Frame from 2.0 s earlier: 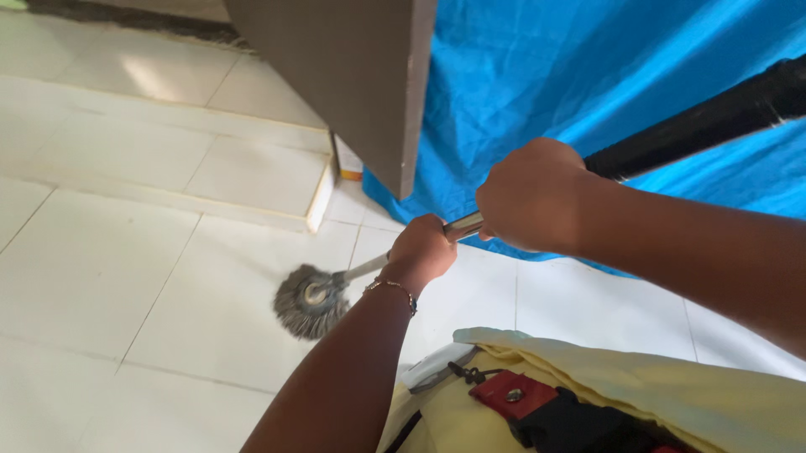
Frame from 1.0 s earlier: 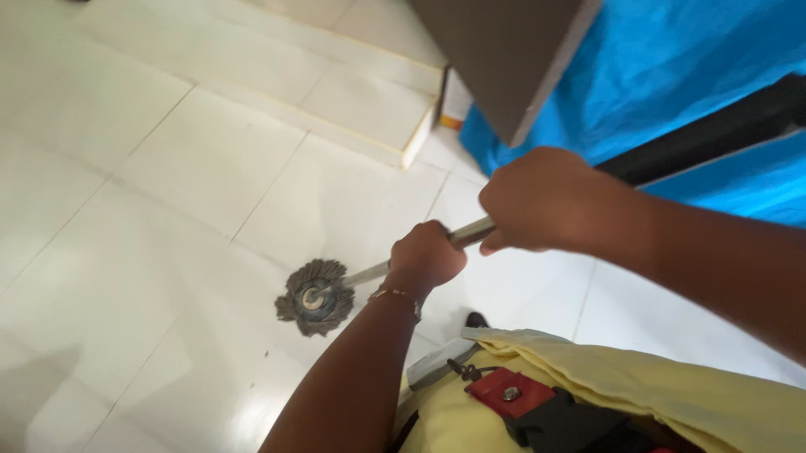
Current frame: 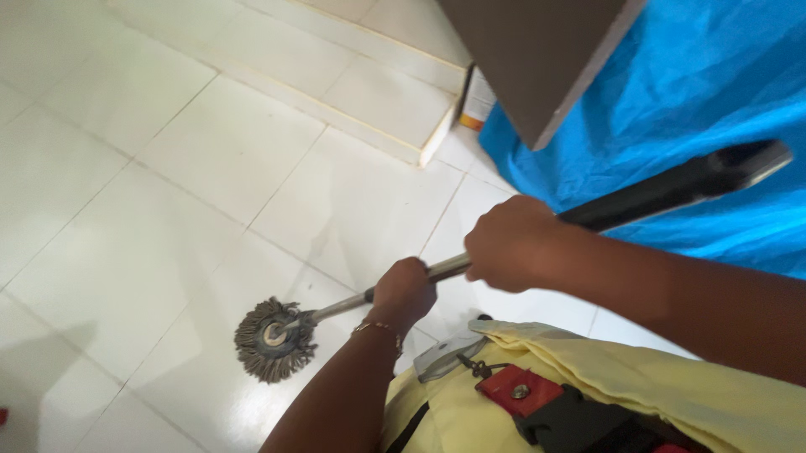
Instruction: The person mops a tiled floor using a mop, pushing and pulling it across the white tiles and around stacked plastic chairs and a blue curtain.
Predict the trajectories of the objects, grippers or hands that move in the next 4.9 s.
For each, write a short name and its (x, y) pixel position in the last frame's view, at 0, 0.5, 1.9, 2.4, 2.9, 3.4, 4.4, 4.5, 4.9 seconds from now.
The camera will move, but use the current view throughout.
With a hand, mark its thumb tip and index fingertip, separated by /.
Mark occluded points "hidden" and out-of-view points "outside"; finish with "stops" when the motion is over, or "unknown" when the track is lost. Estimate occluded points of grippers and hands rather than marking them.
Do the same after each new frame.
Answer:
spin mop with metal handle: (446, 268) (591, 193) (394, 333) (417, 308) (561, 236) (655, 185) (613, 211) (605, 207) (610, 222)
left hand: (429, 281)/(425, 285) (563, 205)/(554, 206) (390, 341)/(387, 343) (402, 317)/(401, 322) (536, 241)/(530, 241) (626, 183)/(617, 189) (659, 260)/(661, 246) (649, 255)/(660, 229) (649, 263)/(672, 254)
right hand: (475, 281)/(497, 270) (646, 204)/(677, 201) (418, 355)/(444, 339) (442, 327)/(471, 308) (607, 256)/(638, 256) (721, 204)/(730, 211) (678, 269)/(671, 263) (669, 269)/(664, 260) (676, 277)/(689, 273)

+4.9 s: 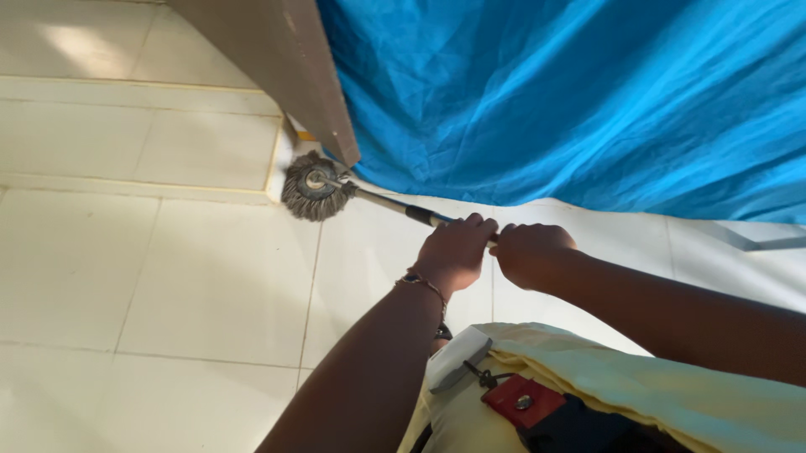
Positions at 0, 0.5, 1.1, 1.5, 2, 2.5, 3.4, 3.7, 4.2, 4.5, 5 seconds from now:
spin mop with metal handle: (435, 220) (447, 232) (407, 198) (505, 206) (510, 226) (378, 344) (313, 395) (387, 328) (556, 243) (582, 221) (459, 247)
left hand: (477, 248)/(494, 232) (513, 258)/(513, 260) (442, 224)/(446, 219) (497, 221)/(495, 202) (492, 232)/(476, 239) (366, 366)/(366, 359) (302, 411)/(306, 409) (374, 340)/(372, 342) (521, 247)/(514, 242) (545, 225)/(538, 223) (442, 252)/(443, 255)
right hand: (501, 255)/(514, 244) (525, 270)/(519, 269) (474, 245)/(475, 258) (541, 225)/(541, 223) (583, 230)/(570, 233) (435, 340)/(428, 336) (328, 415)/(362, 381) (407, 356)/(449, 320) (606, 266)/(642, 248) (644, 243)/(683, 242) (506, 279)/(537, 274)

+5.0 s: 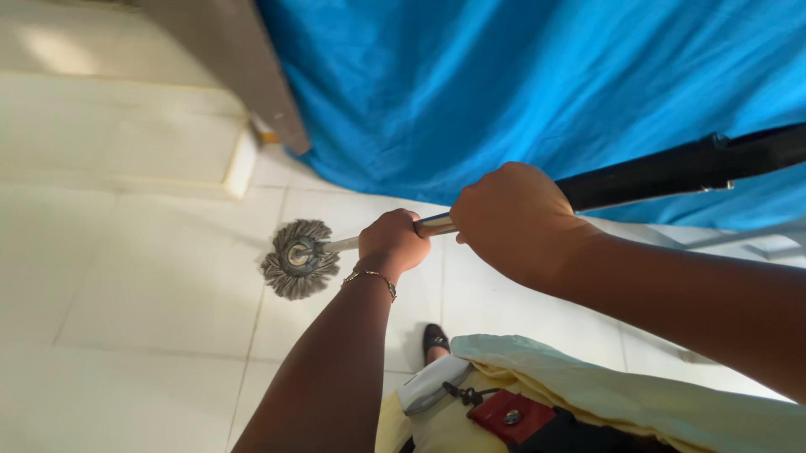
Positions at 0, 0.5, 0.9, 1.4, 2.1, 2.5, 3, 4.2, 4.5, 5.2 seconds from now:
spin mop with metal handle: (433, 225) (277, 309) (260, 378) (338, 329) (547, 231) (532, 205) (338, 289) (452, 315) (567, 294) (577, 249)
left hand: (419, 235)/(420, 239) (282, 318)/(280, 312) (260, 390)/(256, 391) (325, 347)/(321, 343) (518, 239)/(512, 236) (505, 214)/(498, 219) (332, 298)/(333, 299) (425, 321)/(424, 319) (520, 287)/(519, 290) (549, 249)/(545, 253)
right hand: (471, 246)/(499, 242) (290, 326)/(313, 309) (270, 387)/(291, 364) (355, 344)/(389, 328) (604, 253)/(622, 245) (574, 226)/(610, 212) (355, 312)/(371, 288) (488, 336)/(513, 326) (614, 323)/(641, 318) (663, 289)/(666, 295)

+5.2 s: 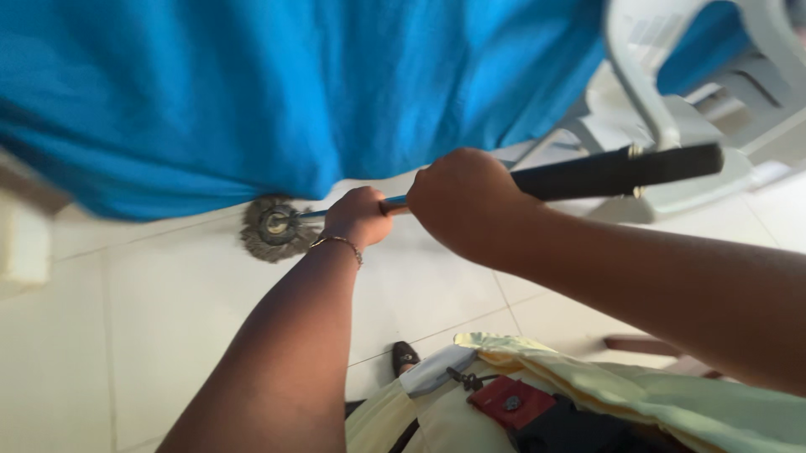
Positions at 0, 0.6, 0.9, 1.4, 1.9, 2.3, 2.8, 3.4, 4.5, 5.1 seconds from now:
spin mop with metal handle: (395, 205) (166, 377) outside (194, 452) (356, 286) (440, 210) (371, 190) (164, 403) (307, 239) (401, 179)
left hand: (384, 211)/(384, 215) (181, 376)/(183, 368) outside outside (334, 308)/(334, 303) (416, 220)/(415, 224) (357, 205)/(358, 213) (181, 411)/(176, 409) (303, 260)/(296, 267) (386, 190)/(386, 194)
right hand: (455, 217)/(459, 221) (198, 368)/(202, 369) outside outside/(222, 420) (388, 294)/(406, 272) (478, 224)/(502, 209) (416, 201)/(432, 173) (173, 427)/(180, 384) (324, 244)/(354, 213) (438, 180)/(457, 177)

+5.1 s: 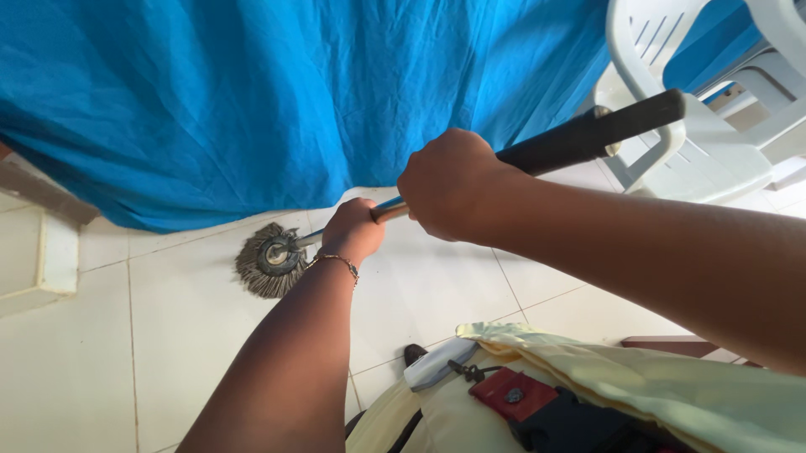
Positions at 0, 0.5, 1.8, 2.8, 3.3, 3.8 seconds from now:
spin mop with metal handle: (389, 210) (339, 230) (283, 326) (421, 200) (299, 267) outside
left hand: (377, 218)/(378, 221) (333, 248)/(332, 249) (285, 346)/(276, 349) (416, 211)/(407, 212) (301, 272)/(298, 273) (161, 452)/(160, 451)
right hand: (426, 217)/(447, 212) (355, 248)/(391, 216) (282, 342)/(317, 306) (476, 217)/(476, 205) (345, 283)/(340, 271) outside/(169, 449)

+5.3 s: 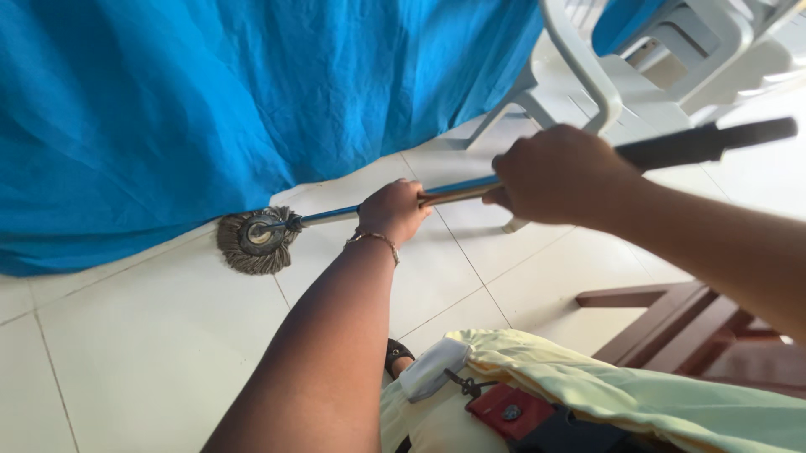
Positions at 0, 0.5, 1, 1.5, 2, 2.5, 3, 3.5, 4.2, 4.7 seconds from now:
spin mop with metal handle: (447, 194) (260, 220) (313, 203) (512, 178) (446, 185) (229, 249) (226, 274) (360, 243) (454, 182) (251, 242)
left hand: (430, 209)/(421, 200) (243, 246)/(231, 226) (322, 221)/(308, 199) (513, 178)/(504, 182) (444, 195)/(431, 198) (245, 250)/(236, 264) (227, 278)/(215, 271) (339, 249)/(328, 254) (426, 196)/(419, 202) (255, 259)/(238, 255)
right hand: (487, 205)/(525, 185) (298, 228)/(322, 211) (340, 212)/(354, 211) (527, 191)/(551, 182) (459, 203)/(492, 179) (235, 271)/(264, 251) (235, 295)/(260, 270) (396, 253)/(413, 237) (504, 184)/(536, 164) (279, 253)/(298, 238)

